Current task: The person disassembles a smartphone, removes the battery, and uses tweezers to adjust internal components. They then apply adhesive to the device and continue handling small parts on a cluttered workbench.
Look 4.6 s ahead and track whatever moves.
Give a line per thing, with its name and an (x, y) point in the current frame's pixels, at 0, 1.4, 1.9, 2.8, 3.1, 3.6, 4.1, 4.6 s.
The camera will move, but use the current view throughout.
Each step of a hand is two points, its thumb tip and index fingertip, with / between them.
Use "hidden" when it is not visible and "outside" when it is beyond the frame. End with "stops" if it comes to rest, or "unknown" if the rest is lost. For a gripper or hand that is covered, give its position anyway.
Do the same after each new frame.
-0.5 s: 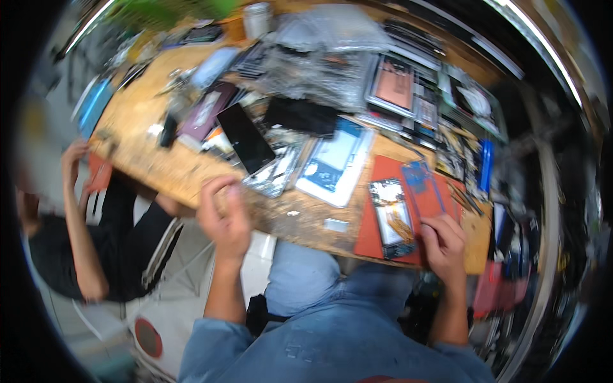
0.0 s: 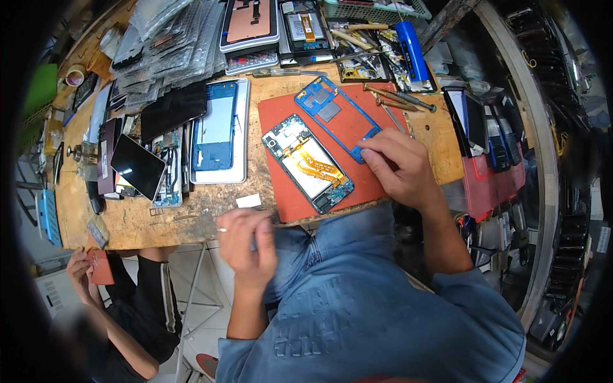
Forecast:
silver and red glue tube: hidden hidden hidden hidden hidden hidden (426, 169) (414, 188)
small white glue cap: hidden hidden hidden hidden hidden hidden (395, 166) (375, 178)
small blue circuit board with orange flex cable: (336, 193) (295, 171) (294, 165) (304, 169) (308, 176) (287, 169) (304, 168) (325, 144)
left hand: (269, 218)/(266, 212) (281, 179)/(278, 166) (280, 177)/(278, 163) (287, 181)/(291, 170) (292, 187)/(295, 176) (275, 186)/(277, 179) (303, 206)/(302, 177) (327, 197)/(317, 160)

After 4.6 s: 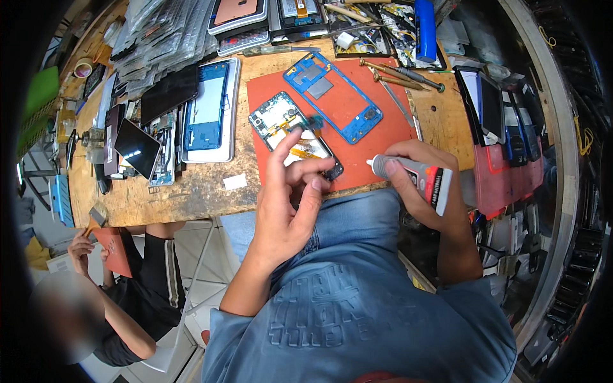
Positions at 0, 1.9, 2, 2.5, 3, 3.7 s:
silver and red glue tube: (414, 178) (378, 194) (379, 193) (378, 190) (381, 193) (381, 197)
small white glue cap: (371, 163) (298, 144) (300, 146) (301, 149) stops
small blue circuit board with orange flex cable: (314, 123) (265, 97) stops
left hand: (317, 180)/(309, 140) (284, 139)/(310, 133) (289, 141)/(312, 135) (308, 149)/(310, 139) (279, 137)/(310, 124) (283, 141)/(312, 136)
right hand: (386, 168)/(388, 159) (354, 184)/(355, 174) (351, 184)/(354, 174) (348, 180)/(351, 172) (351, 183)/(352, 175) (351, 191)/(352, 179)

